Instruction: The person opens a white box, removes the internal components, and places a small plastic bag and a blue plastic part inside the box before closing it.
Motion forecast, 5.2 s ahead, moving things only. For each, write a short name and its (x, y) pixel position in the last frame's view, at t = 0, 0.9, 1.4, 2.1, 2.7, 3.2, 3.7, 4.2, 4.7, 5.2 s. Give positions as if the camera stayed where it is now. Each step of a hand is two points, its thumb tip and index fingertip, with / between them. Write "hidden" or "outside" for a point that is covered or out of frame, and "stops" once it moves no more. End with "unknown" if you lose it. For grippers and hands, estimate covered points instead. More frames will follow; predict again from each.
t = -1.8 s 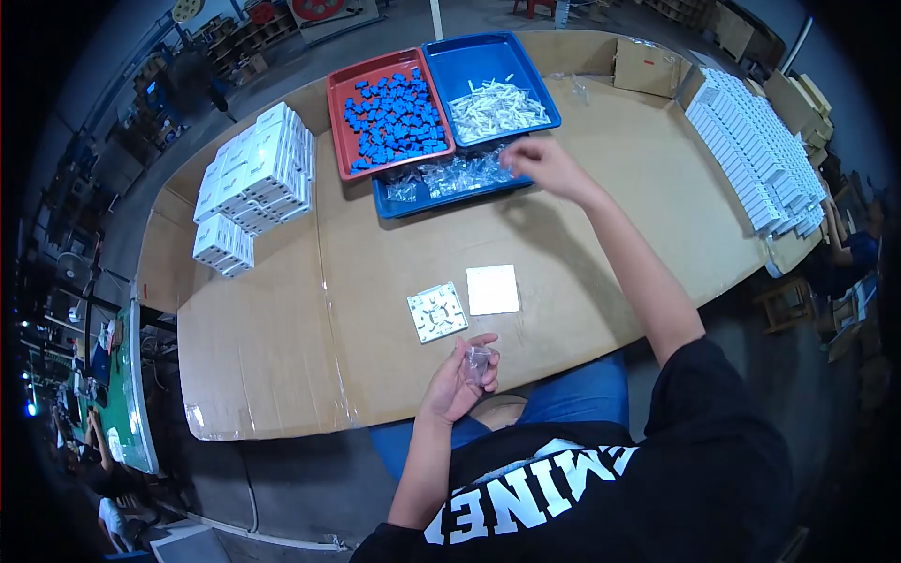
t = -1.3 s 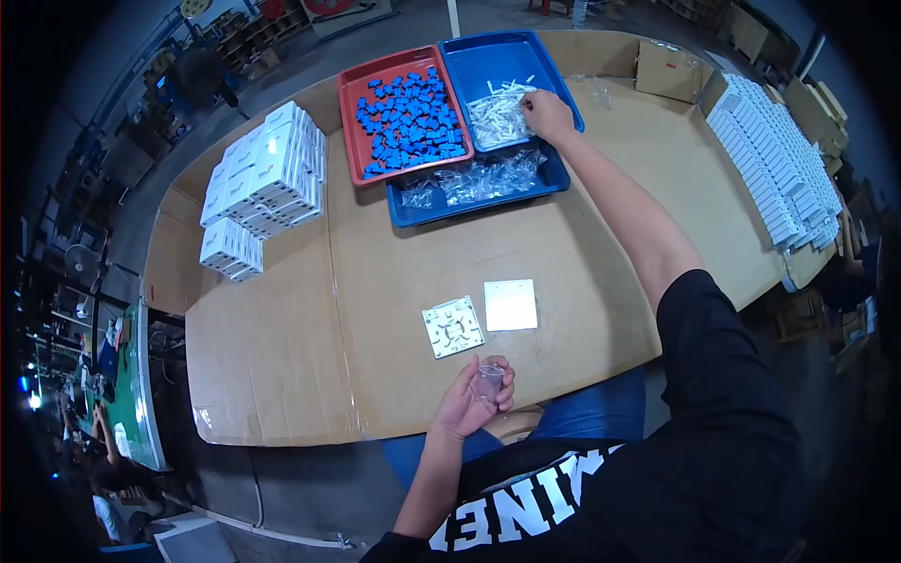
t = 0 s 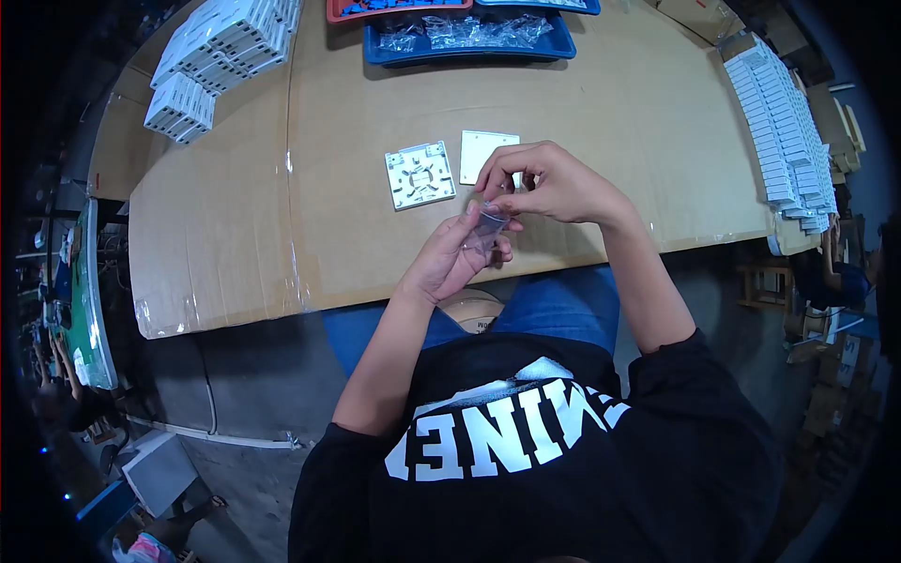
small white plastic peg: (489, 207) (481, 230) (478, 241) hidden hidden hidden hidden hidden hidden hidden
small white plastic peg: hidden hidden hidden hidden outside (541, 117) (496, 203) hidden hidden hidden
left hand: (469, 202)/(508, 211) (472, 209)/(505, 209) (460, 196)/(508, 204) (467, 197)/(508, 199) (462, 191)/(508, 193) (467, 201)/(504, 196) (471, 200)/(507, 204) (472, 205)/(505, 208) (470, 207)/(501, 209) (466, 198)/(509, 201)
right hand: (497, 205)/(495, 198) (479, 198)/(472, 219) (527, 76)/(514, 83) outside outside (550, 116)/(547, 106) (507, 204)/(502, 197) (493, 202)/(482, 212) (480, 212)/(469, 227) (532, 23)/(529, 23)

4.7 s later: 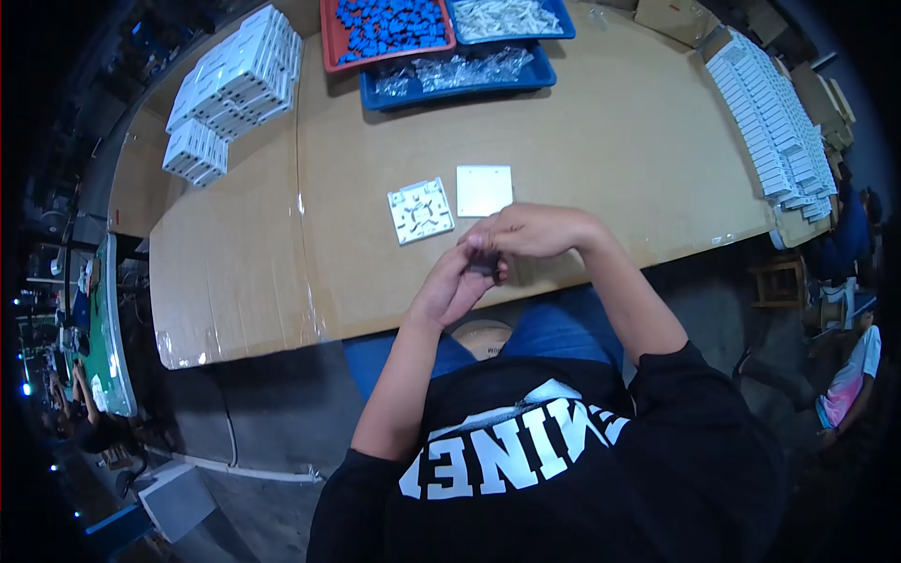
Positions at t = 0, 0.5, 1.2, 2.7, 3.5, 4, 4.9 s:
small white plastic peg: hidden hidden (504, 13) (491, 236) hidden hidden hidden
right hand: (473, 240)/(466, 255) (509, 57)/(506, 57) (496, 16)/(500, 13) (504, 232)/(498, 227) (479, 236)/(469, 249) (489, 218)/(476, 224) outside

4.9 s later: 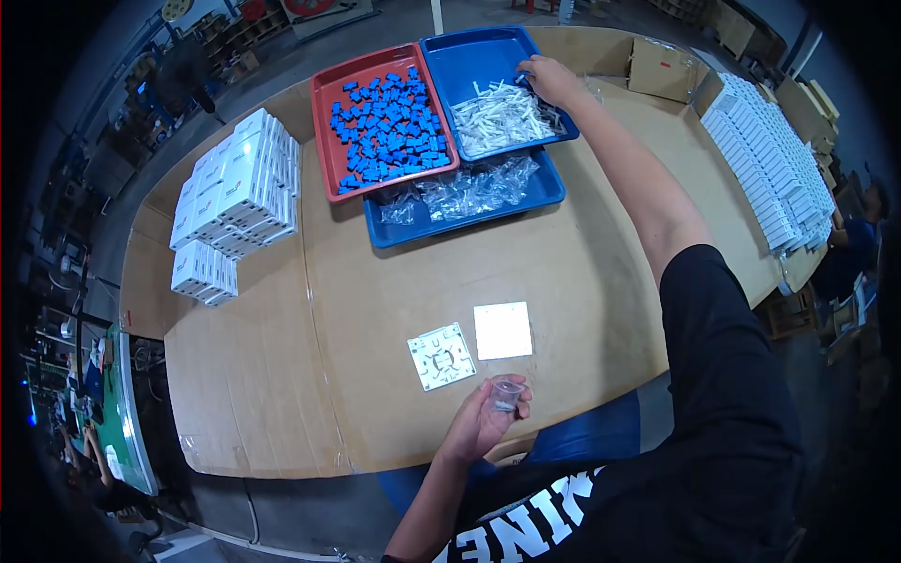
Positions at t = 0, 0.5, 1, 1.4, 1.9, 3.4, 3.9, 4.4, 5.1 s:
small clear plastic bag: (505, 396) (511, 391) (508, 391) (513, 398) (514, 409) (511, 401) (519, 406) (520, 411) (512, 414)
small white plastic peg: (521, 77) (512, 63) (535, 194) (520, 374) (514, 399) hidden hidden hidden hidden
small white plastic peg: hidden hidden hidden hidden hidden hidden hidden (582, 93) (516, 400)
left hand: (488, 382)/(521, 380) (495, 380)/(528, 373) (487, 380)/(520, 374) (494, 385)/(526, 379) (500, 391)/(527, 388) (491, 385)/(529, 379) (509, 394)/(539, 384) (509, 402)/(531, 386) (493, 397)/(523, 388)
right hand: (529, 75)/(518, 71) (506, 64)/(502, 52) (557, 200)/(546, 184) (534, 367)/(530, 356) (524, 398)/(515, 391) (520, 179)/(515, 172) (519, 128)/(514, 125) (596, 99)/(580, 84) (524, 390)/(522, 383)

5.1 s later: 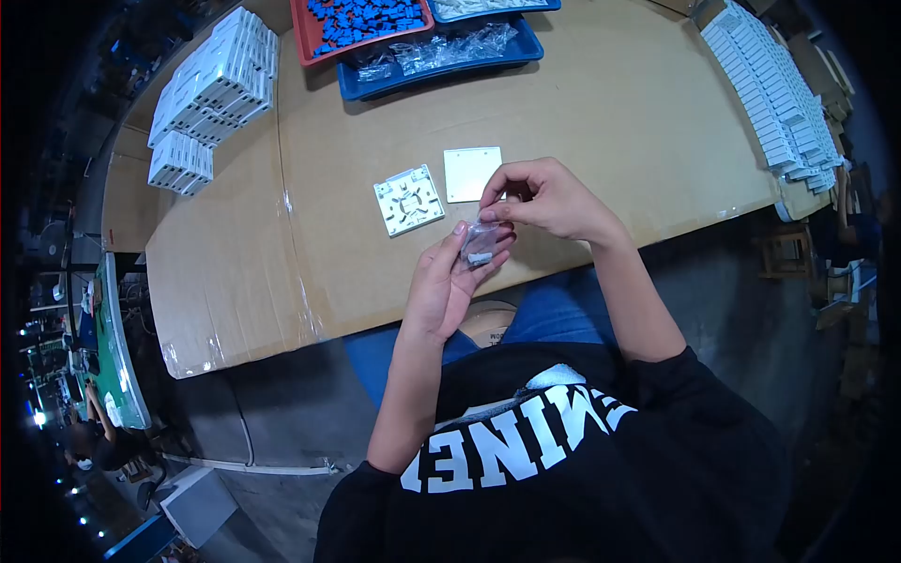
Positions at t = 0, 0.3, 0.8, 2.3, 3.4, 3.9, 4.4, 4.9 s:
left hand: (456, 222)/(492, 220) (462, 230)/(494, 229) (481, 240)/(499, 240) (448, 236)/(443, 223) (462, 241)/(458, 236) (464, 243)/(461, 235) (456, 240)/(460, 230) (422, 226)/(443, 219)
right hand: (491, 212)/(488, 205) (484, 230)/(485, 230) (500, 238)/(499, 237) (483, 224)/(476, 216) (479, 233)/(475, 229) (478, 237)/(474, 236) (489, 230)/(479, 231) (495, 207)/(478, 218)

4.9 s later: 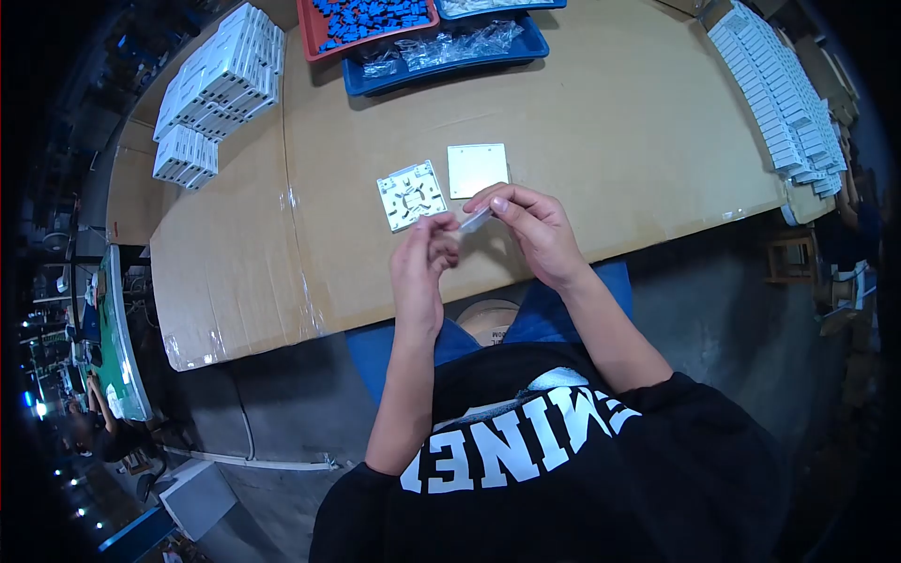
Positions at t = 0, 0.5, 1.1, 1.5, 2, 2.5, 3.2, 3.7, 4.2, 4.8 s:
left hand: (423, 221)/(445, 214) (455, 235)/(465, 223) (458, 235)/(456, 221) (460, 234)/(463, 229) (461, 235)/(459, 223) (454, 233)/(448, 220) (451, 235)/(449, 217) (460, 234)/(460, 220) (469, 241)/(467, 232) (460, 233)/(467, 231)
right hand: (497, 202)/(479, 213) (515, 214)/(492, 225) (484, 231)/(476, 215) (486, 219)/(479, 210) (475, 236)/(469, 215) (475, 228)/(472, 212) stops

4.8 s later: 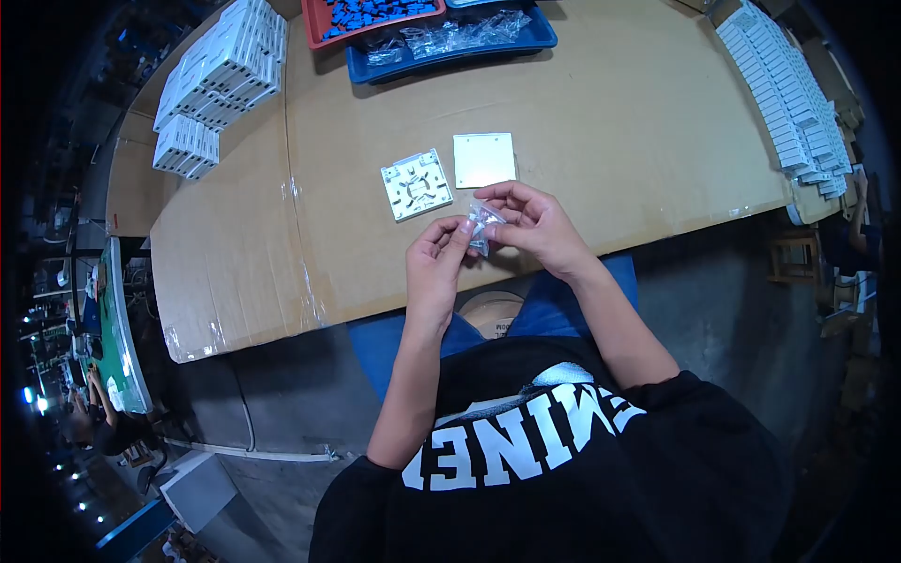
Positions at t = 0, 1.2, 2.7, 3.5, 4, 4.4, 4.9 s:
small clear plastic bag: (483, 225) (485, 220) (469, 217) (471, 224) (472, 222) (468, 223) (466, 216)
left hand: (466, 223)/(473, 222) (469, 230)/(463, 210) (457, 225)/(451, 214) (462, 225)/(450, 208) (461, 228)/(455, 214) (452, 225)/(453, 219) (448, 223)/(447, 212)

